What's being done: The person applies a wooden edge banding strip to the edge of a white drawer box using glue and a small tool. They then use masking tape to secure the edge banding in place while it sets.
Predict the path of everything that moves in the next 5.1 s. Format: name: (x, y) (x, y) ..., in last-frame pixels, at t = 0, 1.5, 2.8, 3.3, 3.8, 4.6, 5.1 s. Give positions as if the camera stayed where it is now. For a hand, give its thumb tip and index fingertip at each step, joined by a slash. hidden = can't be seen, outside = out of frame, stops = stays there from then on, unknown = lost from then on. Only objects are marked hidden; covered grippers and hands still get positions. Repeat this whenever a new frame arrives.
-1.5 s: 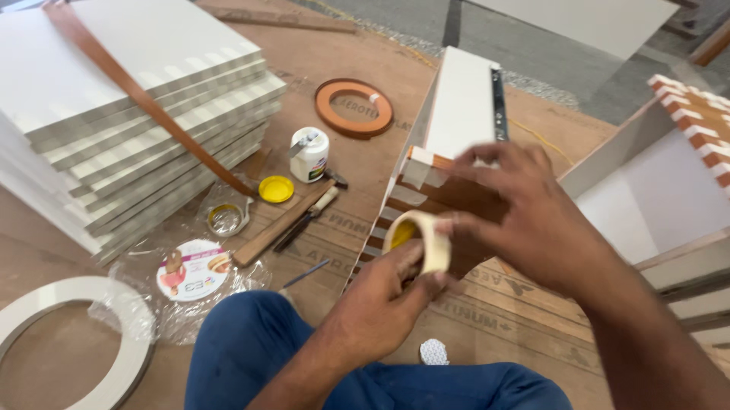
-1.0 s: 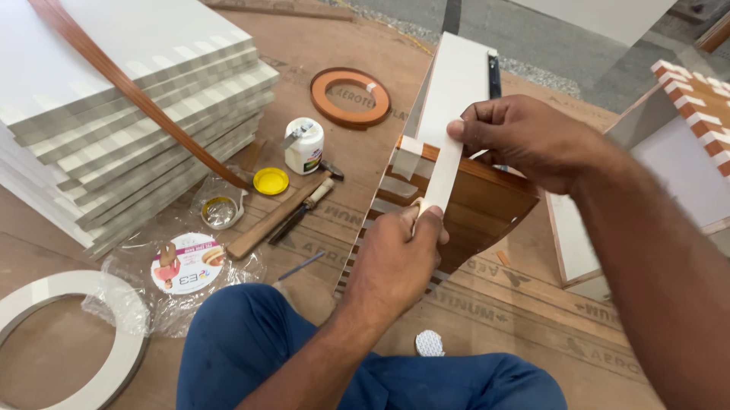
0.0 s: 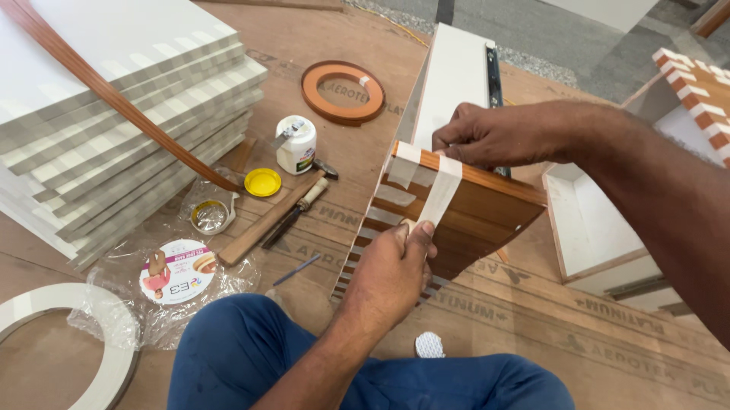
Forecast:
masking tape roll: (409, 235) (449, 319) (467, 256) (476, 237) (476, 236) (467, 247) (456, 263)
white drawer box with wood-grain front: (451, 177) (457, 175) (456, 189) (465, 184) (465, 184) (465, 184) (465, 194)
left hand: (431, 222)/(432, 259) (458, 295)/(461, 328) (498, 289)/(501, 295) (495, 233)/(500, 267) (487, 229)/(501, 259) (475, 224)/(480, 259) (460, 239)/(473, 274)
right hand: (439, 157)/(447, 173) (443, 209)/(472, 166) (499, 215)/(500, 178) (501, 153)/(514, 167) (484, 162)/(493, 173) (491, 185)/(497, 188) (466, 225)/(480, 169)

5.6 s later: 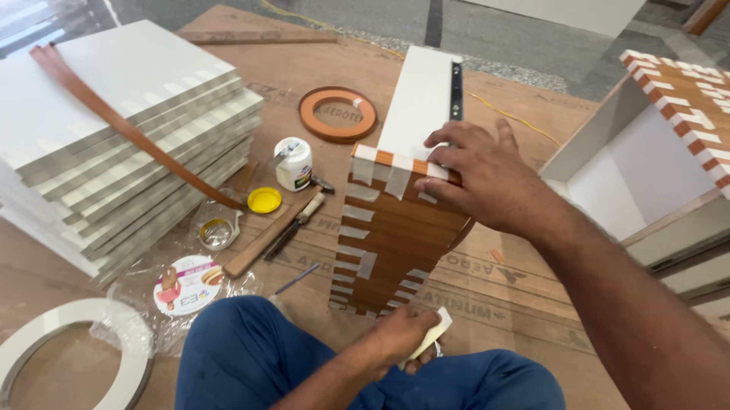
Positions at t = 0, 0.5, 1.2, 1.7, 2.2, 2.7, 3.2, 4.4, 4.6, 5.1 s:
masking tape roll: (428, 337) (412, 347) (431, 299) (472, 252) (465, 225) (451, 238) (447, 240) (438, 345) (369, 303) (332, 321)
left hand: (436, 316)/(441, 344) (422, 321)/(429, 352) (442, 325)/(447, 306) (497, 269)/(492, 280) (470, 207)/(480, 243) (457, 213)/(465, 249) (453, 215)/(457, 252) (455, 300)/(458, 331) (393, 308)/(384, 310) (352, 327)/(349, 321)
right hand: (420, 190)/(433, 169) (422, 201)/(440, 159) (455, 193)/(466, 179) (490, 217)/(499, 223) (471, 149)/(477, 155) (458, 163)/(454, 174) (449, 190)/(426, 202) (442, 213)/(458, 192) (447, 209)/(465, 184) (446, 195)/(465, 179)

